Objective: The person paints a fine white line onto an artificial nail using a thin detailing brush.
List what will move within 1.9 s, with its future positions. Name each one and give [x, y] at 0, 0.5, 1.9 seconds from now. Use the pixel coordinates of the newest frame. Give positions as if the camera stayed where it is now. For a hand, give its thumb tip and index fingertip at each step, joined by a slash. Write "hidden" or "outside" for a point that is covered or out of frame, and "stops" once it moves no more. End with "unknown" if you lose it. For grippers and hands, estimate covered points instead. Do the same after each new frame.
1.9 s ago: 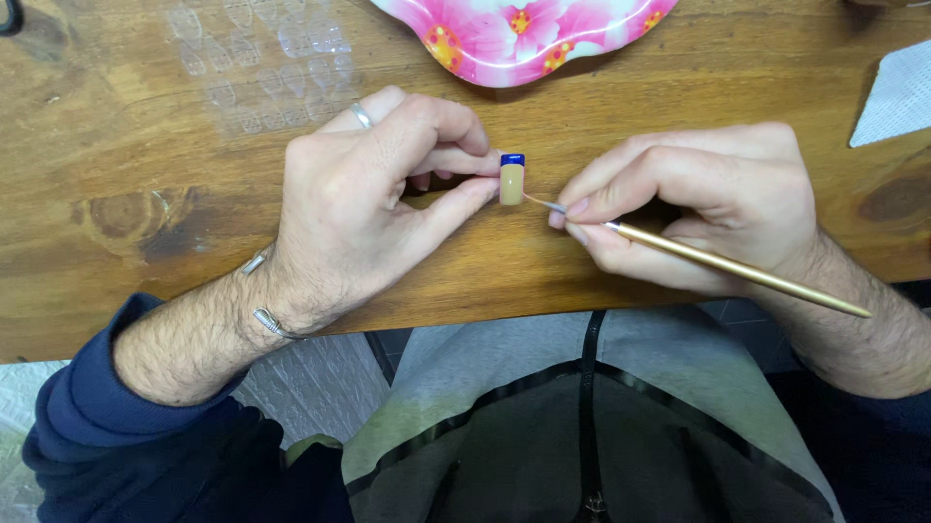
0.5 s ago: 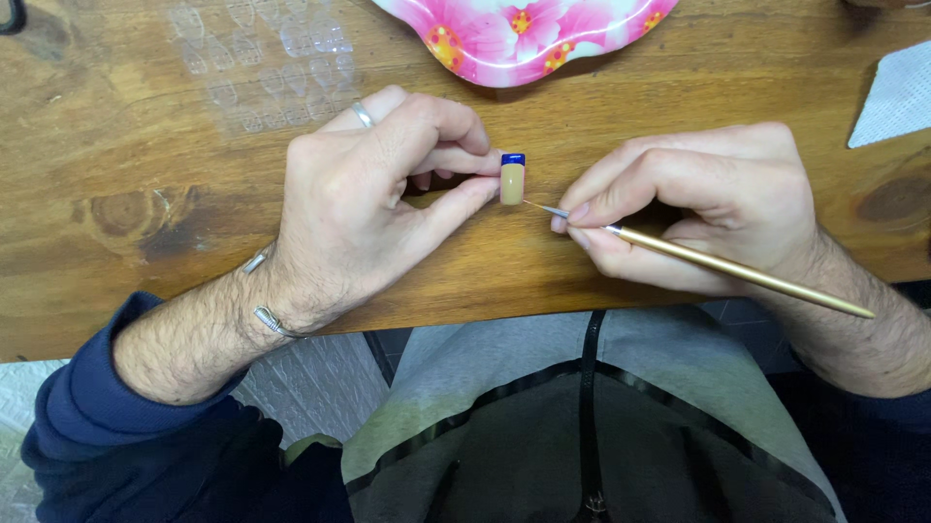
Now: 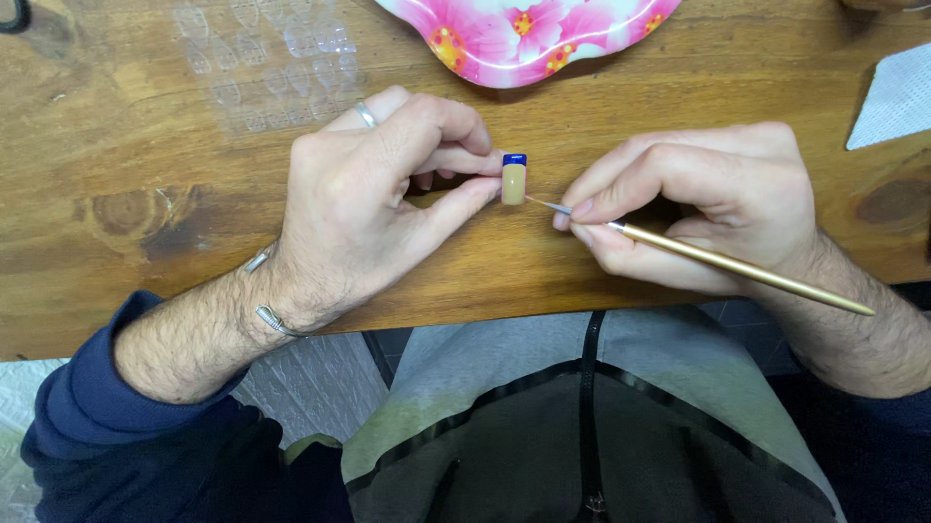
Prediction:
right hand: [561, 216]/[585, 223] [563, 215]/[587, 222] [572, 231]/[599, 231]

